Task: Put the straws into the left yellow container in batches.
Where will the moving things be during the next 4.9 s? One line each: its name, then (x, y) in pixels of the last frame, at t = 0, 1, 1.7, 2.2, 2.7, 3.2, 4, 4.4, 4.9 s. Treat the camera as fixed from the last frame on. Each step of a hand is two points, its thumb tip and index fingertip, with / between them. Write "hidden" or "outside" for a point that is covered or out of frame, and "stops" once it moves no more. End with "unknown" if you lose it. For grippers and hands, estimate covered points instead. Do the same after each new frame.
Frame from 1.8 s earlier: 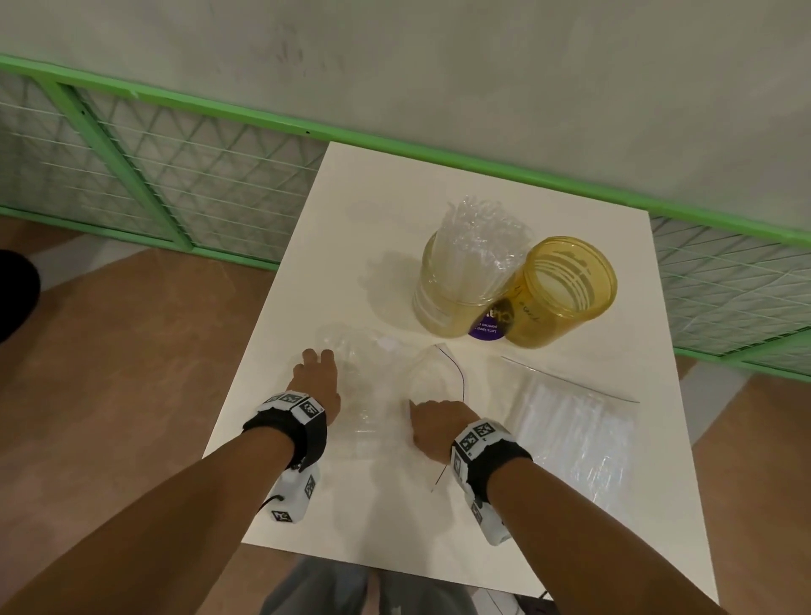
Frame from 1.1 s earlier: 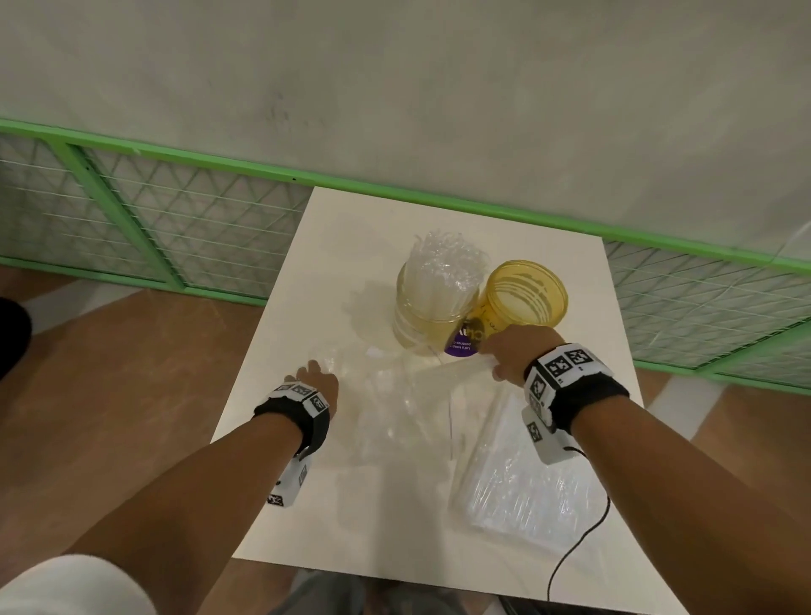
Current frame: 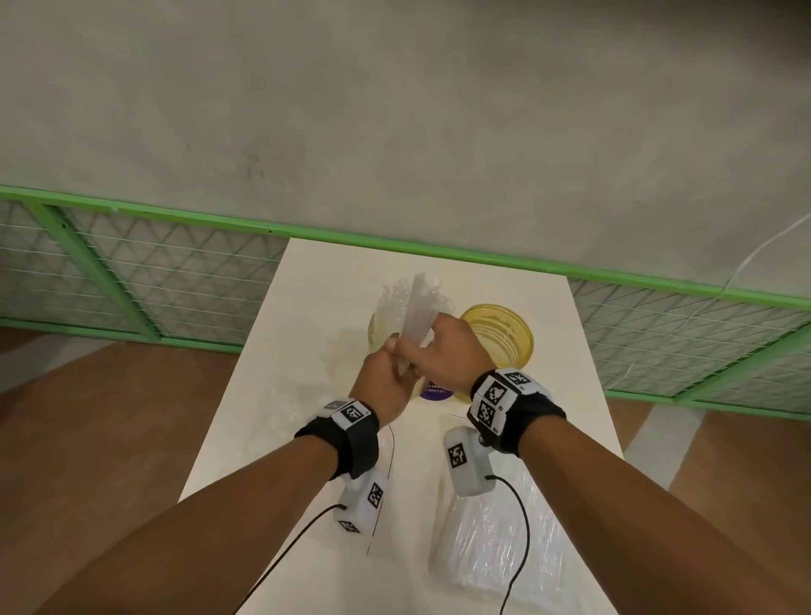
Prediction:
bunch of clear wrapped straws: (414, 323) (425, 283) hidden hidden hidden hidden hidden hidden hidden
left hand: (420, 362)/(419, 345) (386, 355)/(386, 337) (390, 336)/(377, 344) (381, 340)/(369, 347) (374, 352)/(353, 343) (376, 348)/(359, 314) stops
right hand: (391, 338)/(405, 337) (410, 293)/(421, 291) (403, 351)/(441, 287) (384, 306)/(377, 267) (374, 322)/(378, 296) (372, 306)/(381, 284) (373, 295)/(389, 279) (365, 301)/(367, 278) (381, 304)/(383, 269)

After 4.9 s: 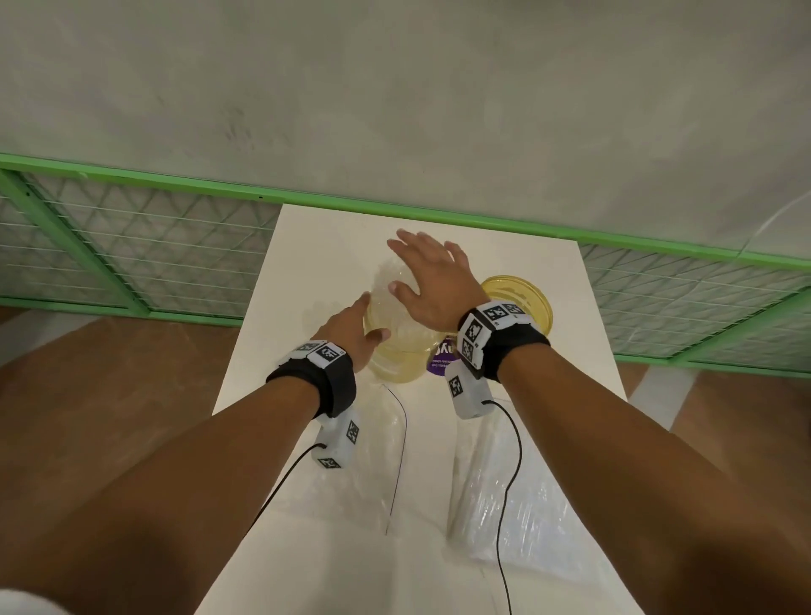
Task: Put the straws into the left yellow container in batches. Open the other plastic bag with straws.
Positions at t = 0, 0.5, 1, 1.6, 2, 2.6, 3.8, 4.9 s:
clear zip bag of white straws: (520, 495) (538, 491) (509, 499) (522, 464) (543, 453) (522, 439) (508, 419) (506, 438)
left hand: (387, 326)/(366, 290) (379, 345)/(364, 340) (499, 463)/(454, 427) (506, 413)/(511, 409) (589, 405)/(570, 427) (549, 366)/(546, 398) (533, 400)/(543, 405) (567, 428)/(547, 418)
right hand: (393, 280)/(393, 240) (527, 404)/(536, 419) (540, 468)/(545, 407) (580, 428)/(576, 435) (589, 432)/(590, 426) (553, 405)/(546, 402) (555, 402)/(555, 407) (551, 417)/(559, 418)

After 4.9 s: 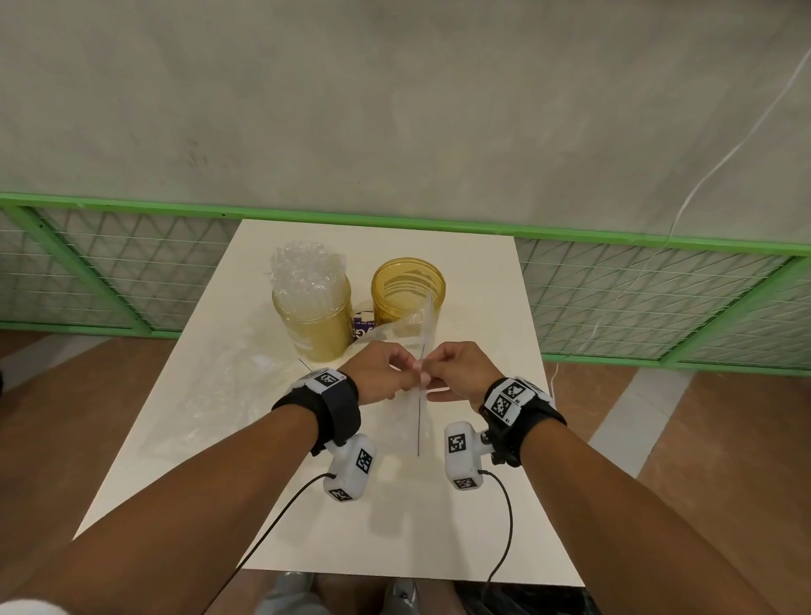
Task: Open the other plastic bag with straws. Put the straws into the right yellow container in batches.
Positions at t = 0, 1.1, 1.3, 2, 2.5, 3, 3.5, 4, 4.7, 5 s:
clear zip bag of white straws: (388, 393) (399, 395) (407, 396) (413, 404) (408, 400) (409, 400) (412, 404) (407, 403) (394, 402) (394, 402)
bunch of white wrapped straws: hidden hidden hidden hidden hidden hidden (424, 393) (458, 398) (460, 370) (438, 335)
left hand: (426, 375)/(416, 370) (393, 354)/(383, 352) (384, 346)/(378, 344) (441, 365)/(435, 357) (387, 440)/(400, 375) (390, 436)/(401, 369) (390, 432)/(396, 367) (386, 432)/(382, 371) (459, 377)/(451, 374) (445, 356)/(435, 358)
right hand: (414, 366)/(423, 367) (458, 391)/(472, 398) (483, 397)/(493, 389) (444, 397)/(444, 398) (423, 405)/(435, 370) (422, 410)/(433, 382) (456, 407)/(453, 391) (481, 409)/(487, 399) (487, 364)/(480, 345) (470, 329)/(505, 273)

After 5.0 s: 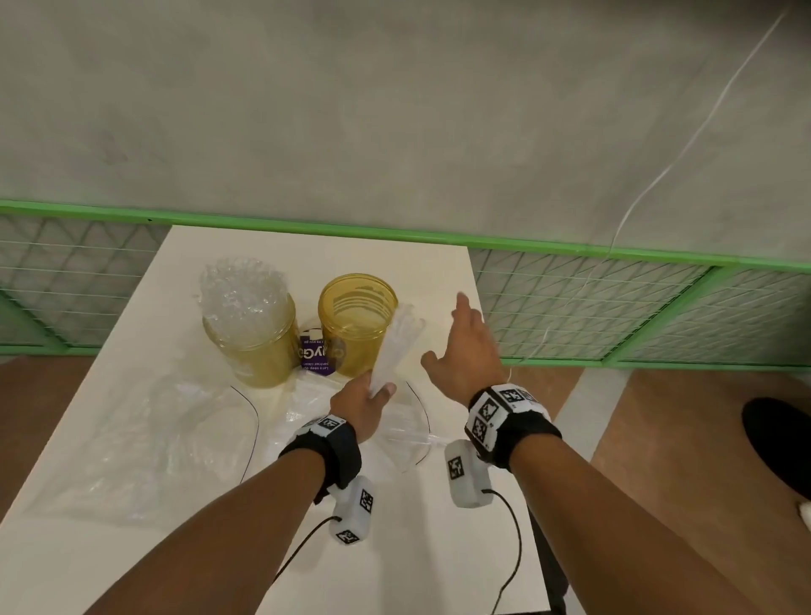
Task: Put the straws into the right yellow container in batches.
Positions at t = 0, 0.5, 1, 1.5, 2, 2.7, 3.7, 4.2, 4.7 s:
clear zip bag of white straws: (348, 421) (348, 421) (348, 421) (348, 421) (348, 421) (348, 421) (348, 421) (348, 421) (351, 448)
bunch of white wrapped straws: (390, 358) (384, 332) (376, 308) (355, 313) (356, 278) (367, 287) (352, 320) (361, 317) (365, 319)
left hand: (398, 381)/(388, 382) (399, 402)/(390, 372) (322, 348)/(349, 351) (313, 360)/(334, 362) (303, 326)/(317, 334) (333, 341)/(340, 337) (340, 350)/(346, 342) (325, 350)/(344, 338) (314, 415)/(327, 390)
right hand: (424, 354)/(459, 294) (367, 343)/(365, 345) (331, 322)/(341, 320) (307, 335)/(315, 336) (301, 290)/(314, 299) (351, 282)/(362, 287) (352, 324)/(375, 320) (388, 297)/(402, 317) (417, 434)/(412, 423)

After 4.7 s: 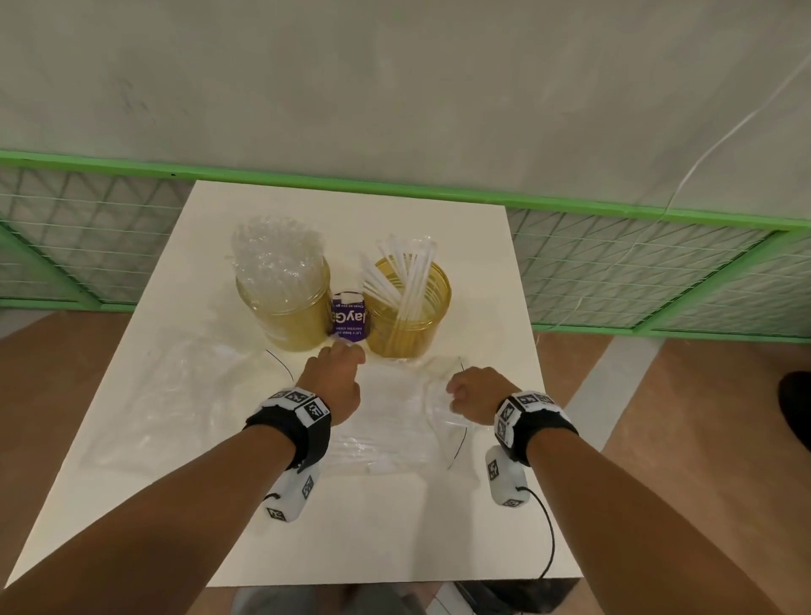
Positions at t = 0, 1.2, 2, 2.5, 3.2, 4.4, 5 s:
bunch of white wrapped straws: hidden (403, 394) (435, 392) (452, 379) (441, 348) (452, 270) (411, 283)
left hand: (350, 381)/(363, 356) (365, 416)/(375, 376) (438, 407)/(444, 371) (452, 402)/(449, 367) (451, 359)/(434, 356) (384, 339)/(411, 356) (380, 334)/(396, 355)
right hand: (454, 403)/(448, 391) (445, 402)/(445, 383) (452, 397)/(458, 380) (472, 381)/(466, 370) (435, 304)/(436, 313) (447, 237)/(459, 269) (394, 274)/(399, 286)

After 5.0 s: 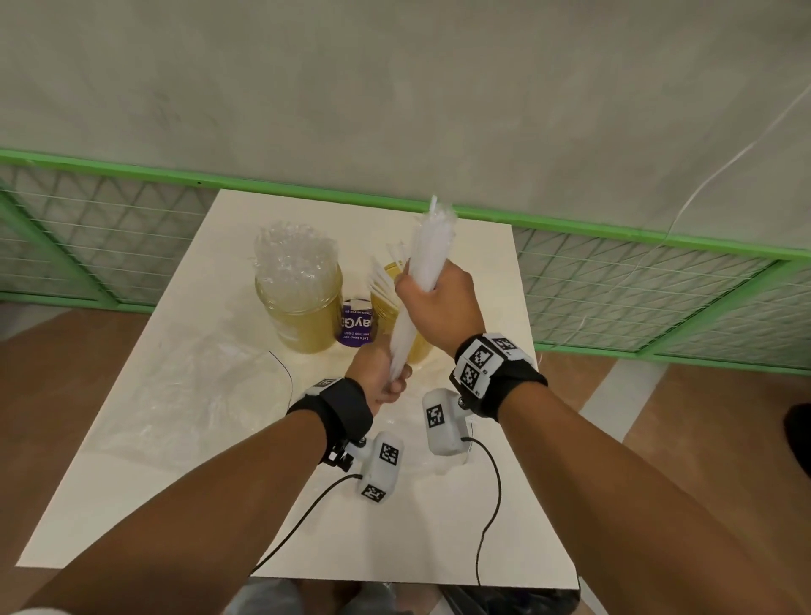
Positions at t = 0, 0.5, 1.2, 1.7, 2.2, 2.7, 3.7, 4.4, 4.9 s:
bunch of white wrapped straws: (389, 279) (389, 279) (389, 279) (389, 279) (406, 277) (405, 275) (403, 284) stops
bunch of white wrapped straws: (419, 289) (443, 231) (406, 277) (413, 279) (414, 275) (413, 273) (416, 280) stops
left hand: (388, 337)/(402, 358) (383, 324)/(393, 306) (386, 325)/(390, 313) (380, 332)/(391, 304) (384, 310)/(386, 270) (402, 307)/(392, 277) (365, 404)/(378, 372) (390, 426)/(383, 383) (376, 434)/(378, 380)
right hand: (404, 279)/(408, 291) (435, 218)/(448, 241) (410, 278)/(423, 249) (444, 262)/(437, 245) (421, 288)/(438, 266) (414, 283)/(429, 259) (498, 413)/(490, 405) (426, 427)/(435, 395) (446, 411)/(445, 400)

